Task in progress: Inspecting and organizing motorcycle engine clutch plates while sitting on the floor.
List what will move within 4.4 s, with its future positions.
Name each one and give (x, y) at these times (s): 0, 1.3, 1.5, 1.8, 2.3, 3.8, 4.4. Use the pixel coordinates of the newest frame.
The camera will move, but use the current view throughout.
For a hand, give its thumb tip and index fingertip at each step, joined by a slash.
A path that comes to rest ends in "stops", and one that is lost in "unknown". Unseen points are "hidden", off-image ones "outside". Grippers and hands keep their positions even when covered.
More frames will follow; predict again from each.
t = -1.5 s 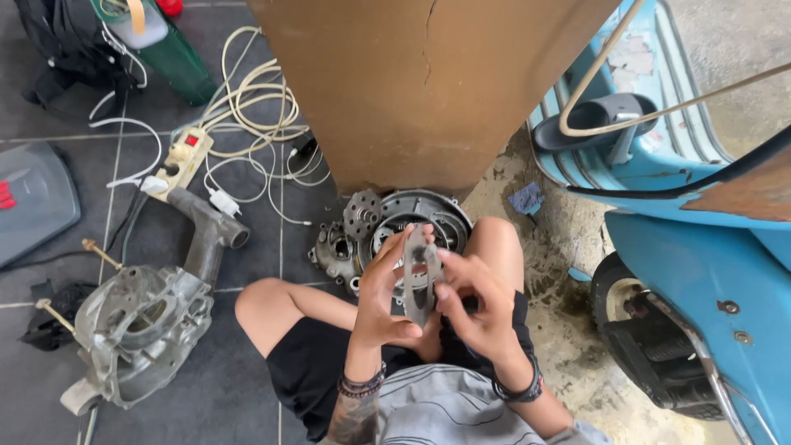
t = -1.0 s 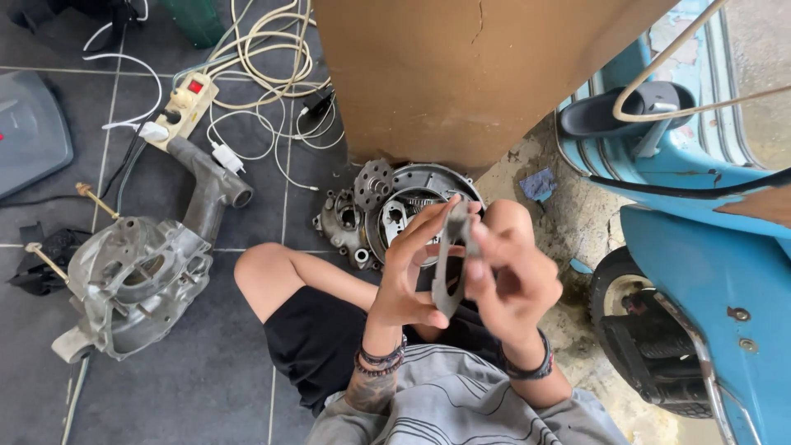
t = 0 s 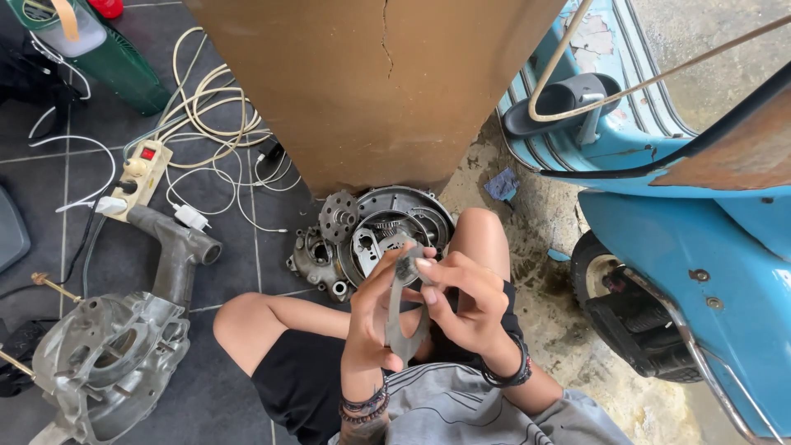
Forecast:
silver ring-shaped clutch plate: (407, 307) (392, 294) (384, 290) (389, 290) (407, 303) (404, 293) (388, 277)
small brush with blue handle: (439, 284) (433, 293) (437, 286) (421, 316) (441, 272) (427, 303) (426, 312)
left hand: (405, 363)/(417, 252) (378, 349)/(408, 242) (360, 352)/(390, 232) (377, 354)/(399, 236) (398, 369)/(423, 254) (384, 349)/(423, 252) (391, 333)/(382, 219)
right hand: (426, 288)/(420, 267) (423, 295)/(407, 277) (427, 287)/(418, 266) (406, 316)/(396, 306) (435, 272)/(426, 262) (413, 302)/(410, 295) (419, 307)/(408, 300)

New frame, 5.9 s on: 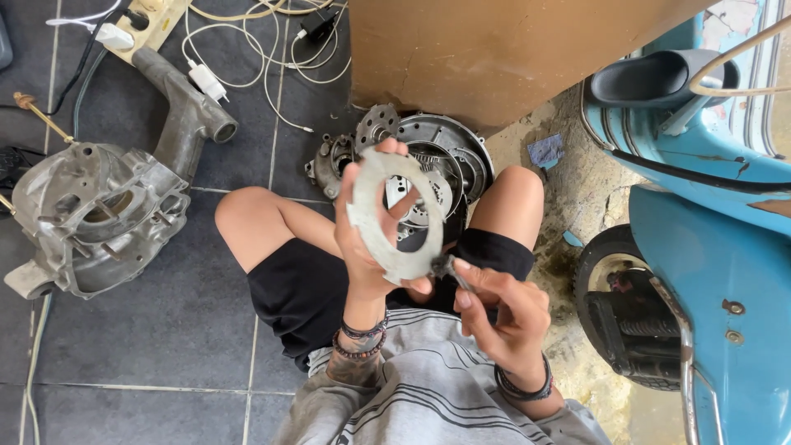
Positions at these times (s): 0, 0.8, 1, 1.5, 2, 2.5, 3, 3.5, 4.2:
silver ring-shaped clutch plate: (395, 215) (404, 221) (404, 236) (422, 237) (412, 237) (434, 241) (427, 244) (435, 251) (427, 223)
small brush with blue handle: (472, 289) (474, 268) (478, 248) (494, 264) (507, 252) (514, 257) (503, 253) (511, 257) (579, 132)
left hand: (429, 293)/(359, 171) (426, 310)/(372, 176) (369, 221)/(367, 177) (434, 330)/(405, 175) (414, 319)/(388, 190) (421, 330)/(422, 176) (388, 325)/(414, 175) (422, 334)/(428, 185) (380, 302)/(398, 137)
right hand: (460, 295)/(459, 268) (459, 266)/(459, 240) (467, 247)/(466, 219) (481, 255)/(477, 245) (493, 245)/(489, 237) (496, 247)/(490, 236) (491, 251)/(482, 240) (494, 242)/(487, 231) (527, 166)/(523, 162)

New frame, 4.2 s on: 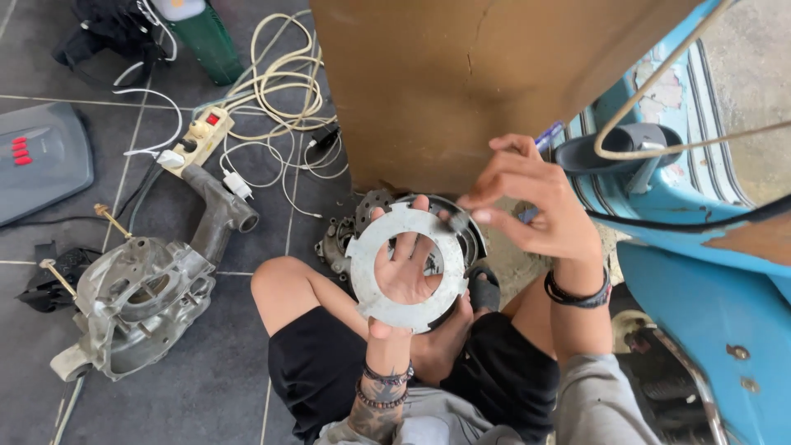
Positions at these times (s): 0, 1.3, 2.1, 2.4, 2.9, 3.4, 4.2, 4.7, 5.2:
silver ring-shaped clutch plate: (407, 268) (449, 282) (452, 288) (434, 283) (446, 291) (443, 276) (446, 280) (452, 282) (452, 280)
small brush with blue handle: (504, 183) (504, 233) (489, 239) (486, 240) (487, 250) (469, 274) (514, 231) (521, 208) (509, 237)
left hand: (372, 341)/(378, 202) (448, 358)/(437, 237) (472, 341)/(475, 270) (483, 312)/(412, 233) (460, 356)/(453, 228) (454, 348)/(436, 228) (436, 327)/(474, 247) (429, 324)/(469, 241) (436, 327)/(471, 249)
right hand: (470, 212)/(469, 210) (478, 235)/(477, 224) (458, 233)/(461, 221) (457, 231)/(457, 222) (458, 248)/(466, 236) (440, 274)/(444, 263) (463, 276)/(450, 279) (470, 254)/(464, 249) (459, 289)/(453, 291)

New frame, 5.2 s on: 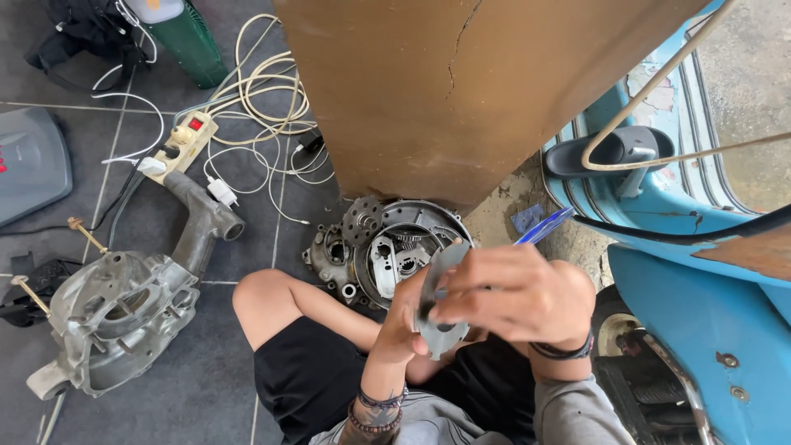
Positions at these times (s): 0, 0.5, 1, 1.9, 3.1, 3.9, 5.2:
silver ring-shaped clutch plate: (444, 298) (440, 302) (447, 309) (455, 321) (447, 321) (447, 314) (452, 323)
small brush with blue handle: (501, 257) (506, 258) (511, 253) (530, 265) (513, 263) (511, 259) (533, 252)
left hand: (427, 350)/(463, 264) (422, 354)/(464, 272) (432, 367)/(474, 271) (454, 397)/(471, 270) (440, 401)/(456, 266) (436, 382)/(457, 263) (421, 388)/(478, 277)
right hand: (449, 312)/(443, 314) (459, 307)/(448, 310) (466, 309)/(457, 311) (473, 309)/(470, 312) (457, 296)/(458, 283) (449, 284)/(449, 273) (473, 287)/(468, 285)

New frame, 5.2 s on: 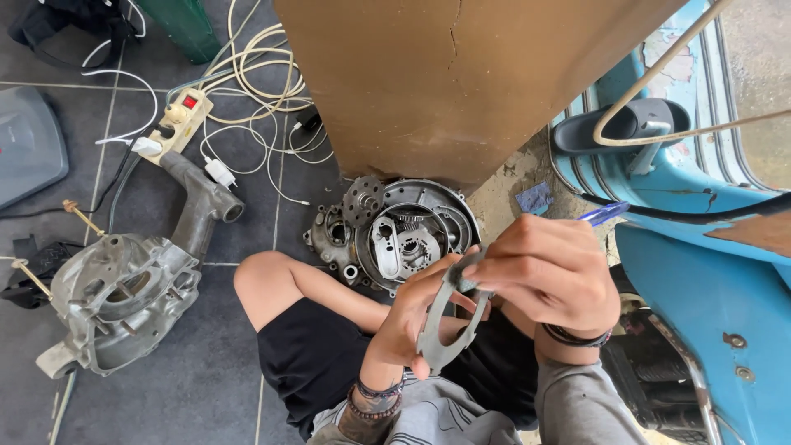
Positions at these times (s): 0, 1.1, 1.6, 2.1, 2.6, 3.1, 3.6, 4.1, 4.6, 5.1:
small brush with blue handle: (541, 240) (534, 230) (517, 271) (509, 285) (523, 267) (521, 263) (521, 280) (513, 302) (504, 302) (522, 274)
left hand: (421, 377)/(481, 263) (416, 378)/(471, 252) (426, 375)/(466, 251) (425, 378)/(463, 250) (429, 375)/(471, 254) (428, 376)/(470, 260) (434, 386)/(474, 260) (440, 377)/(471, 247) (428, 381)/(465, 248) (430, 389)/(465, 256)
right hand: (476, 276)/(471, 273) (466, 291)/(465, 286) (450, 324)/(440, 326) (450, 339)/(439, 339) (454, 304)/(459, 301) (456, 290)/(465, 277) (461, 298)/(470, 297) (451, 328)/(457, 334) (441, 328)/(459, 338) (460, 291)/(472, 291)

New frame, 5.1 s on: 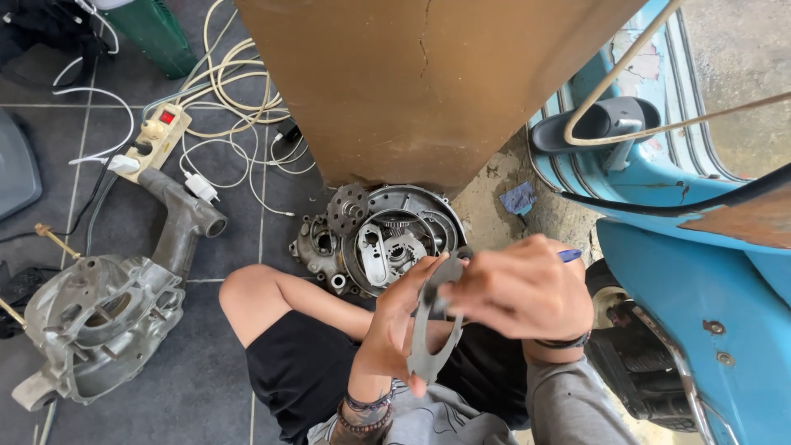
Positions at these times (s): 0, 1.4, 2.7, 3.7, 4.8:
silver ring-shaped clutch plate: (438, 315) (434, 303) (436, 316) (402, 298) (398, 286)
small brush with blue handle: (504, 277) (490, 299) (510, 256) (508, 239) (500, 254)
left hand: (419, 398)/(449, 262) (416, 369)/(444, 246) (416, 382)/(455, 268) (408, 373)/(366, 242) (378, 286)/(356, 228)
right hand: (444, 298)/(456, 297) (433, 330)/(428, 330) (454, 278)/(452, 266) (467, 254)/(440, 239) (487, 267)/(464, 267)

